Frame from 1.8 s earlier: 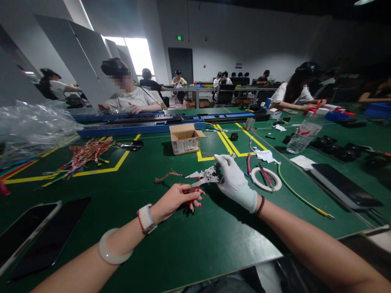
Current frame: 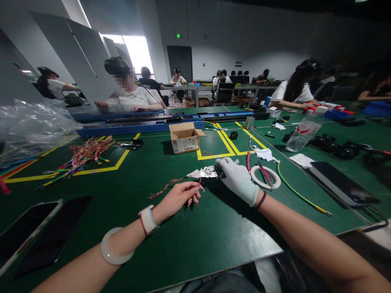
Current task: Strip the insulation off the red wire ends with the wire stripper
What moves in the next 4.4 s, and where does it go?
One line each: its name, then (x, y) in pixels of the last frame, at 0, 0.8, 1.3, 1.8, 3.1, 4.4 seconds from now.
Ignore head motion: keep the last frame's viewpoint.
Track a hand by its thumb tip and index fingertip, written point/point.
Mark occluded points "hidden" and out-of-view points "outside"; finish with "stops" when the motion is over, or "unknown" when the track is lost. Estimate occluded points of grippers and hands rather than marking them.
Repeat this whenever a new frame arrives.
red wire with bare copper end: (186, 178) (200, 177) (202, 176) stops

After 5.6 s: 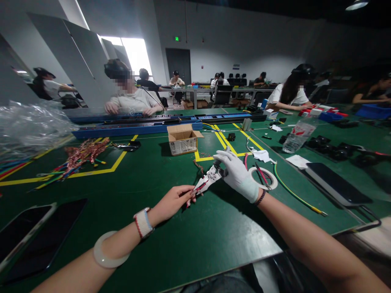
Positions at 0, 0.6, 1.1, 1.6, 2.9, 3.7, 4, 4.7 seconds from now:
red wire with bare copper end: (203, 179) (204, 176) (204, 176) (202, 181) (182, 189) (187, 176) (187, 175) (185, 169)
silver wire stripper: (213, 174) (214, 175) (214, 176) (214, 175) (209, 177) (220, 165) (221, 174) (236, 162)
left hand: (197, 192)/(202, 194) (198, 192)/(201, 196) (200, 194)/(202, 196) (201, 200)/(202, 203) (202, 198)/(200, 200) (200, 191)/(199, 192) (199, 191)/(198, 191) (193, 183)/(193, 183)
right hand: (227, 170)/(214, 159) (228, 169)/(216, 163) (227, 170)/(218, 165) (225, 171)/(216, 152) (221, 171)/(218, 165) (227, 164)/(222, 148) (225, 165)/(225, 144) (227, 168)/(222, 145)

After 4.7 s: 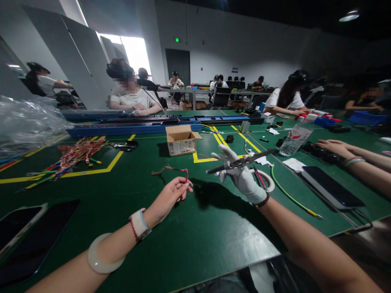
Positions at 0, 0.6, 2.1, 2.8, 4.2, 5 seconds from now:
red wire with bare copper end: (183, 170) (183, 172) (192, 174) (189, 176) (191, 173) (187, 174)
silver wire stripper: (235, 164) (221, 184) (225, 176) (226, 173) stops
left hand: (191, 185)/(191, 184) (197, 181)/(199, 177) (196, 186)/(198, 181) (192, 183)/(195, 176) (189, 181)/(194, 176) (205, 192)/(196, 176)
right hand: (226, 170)/(221, 147) (224, 195)/(194, 184) (225, 182)/(203, 169) (227, 182)/(203, 168) (228, 170)/(207, 159) (225, 173)/(204, 161)

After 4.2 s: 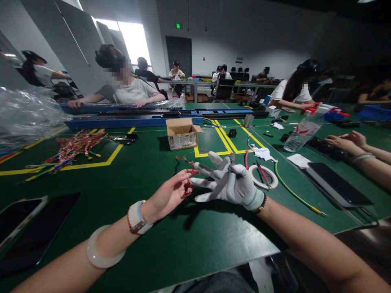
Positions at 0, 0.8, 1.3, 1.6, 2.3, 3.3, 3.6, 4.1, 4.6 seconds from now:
red wire with bare copper end: (192, 168) (188, 169) (187, 169) (173, 166) (174, 161) (173, 159) (171, 157) (171, 158) (180, 161)
silver wire stripper: (227, 168) (227, 169) (226, 167) (241, 156) (223, 157) (213, 170) (214, 170) stops
left hand: (190, 176)/(195, 171) (207, 188)/(198, 171) (206, 189)/(195, 170) (188, 172)/(186, 166) (183, 170)/(188, 168) (179, 168)/(185, 167) (178, 168)/(184, 166) (177, 168)/(183, 166) (177, 171)/(183, 170)
right hand: (232, 166)/(210, 154) (229, 169)/(206, 155) (230, 167)/(207, 156) (232, 162)/(217, 149) (225, 165)/(218, 155) (224, 161)/(217, 144) (226, 163)/(216, 146) (227, 165)/(215, 147) (223, 164)/(212, 150)

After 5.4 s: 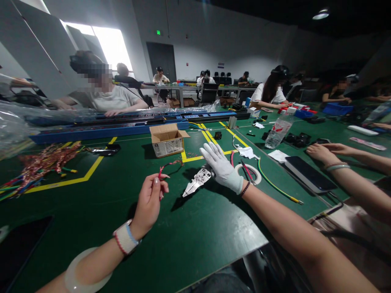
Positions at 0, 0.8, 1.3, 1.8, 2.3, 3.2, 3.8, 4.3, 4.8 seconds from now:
red wire with bare copper end: (162, 168) (163, 169) (164, 169) (173, 172) (192, 180) (178, 164) (179, 173) (179, 174) (182, 176)
silver wire stripper: (202, 177) (203, 177) (204, 177) (206, 180) (203, 191) (211, 163) (209, 167) (206, 168) (209, 164)
left hand: (160, 178)/(166, 178) (161, 178)/(167, 178) (162, 178)/(165, 178) (166, 180)/(166, 170) (190, 175)/(201, 163) (175, 167)/(178, 172) (173, 182)/(176, 185) (175, 183)/(178, 184) (177, 185)/(180, 187)
right hand: (212, 166)/(200, 150) (211, 166)/(201, 149) (210, 167)/(200, 150) (207, 168)/(196, 155) (203, 178)/(190, 170) (220, 160)/(211, 148) (216, 164)/(208, 151) (212, 166)/(206, 148) (214, 165)/(208, 148)

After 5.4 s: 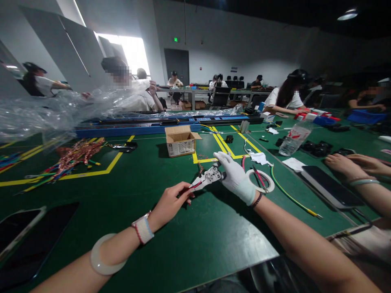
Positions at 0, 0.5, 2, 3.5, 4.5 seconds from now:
red wire with bare copper end: (198, 183) (194, 185) (188, 179) (188, 170) (186, 171)
silver wire stripper: (211, 175) (211, 174) (209, 177) (219, 162) (187, 124)
left hand: (193, 190)/(195, 193) (194, 188)/(197, 190) (202, 194)/(201, 199) (194, 183)/(196, 184) (192, 184)/(196, 185)
right hand: (225, 173)/(213, 155) (226, 173)/(218, 163) (219, 174)/(215, 163) (227, 165)/(224, 158) (192, 112)/(183, 110)

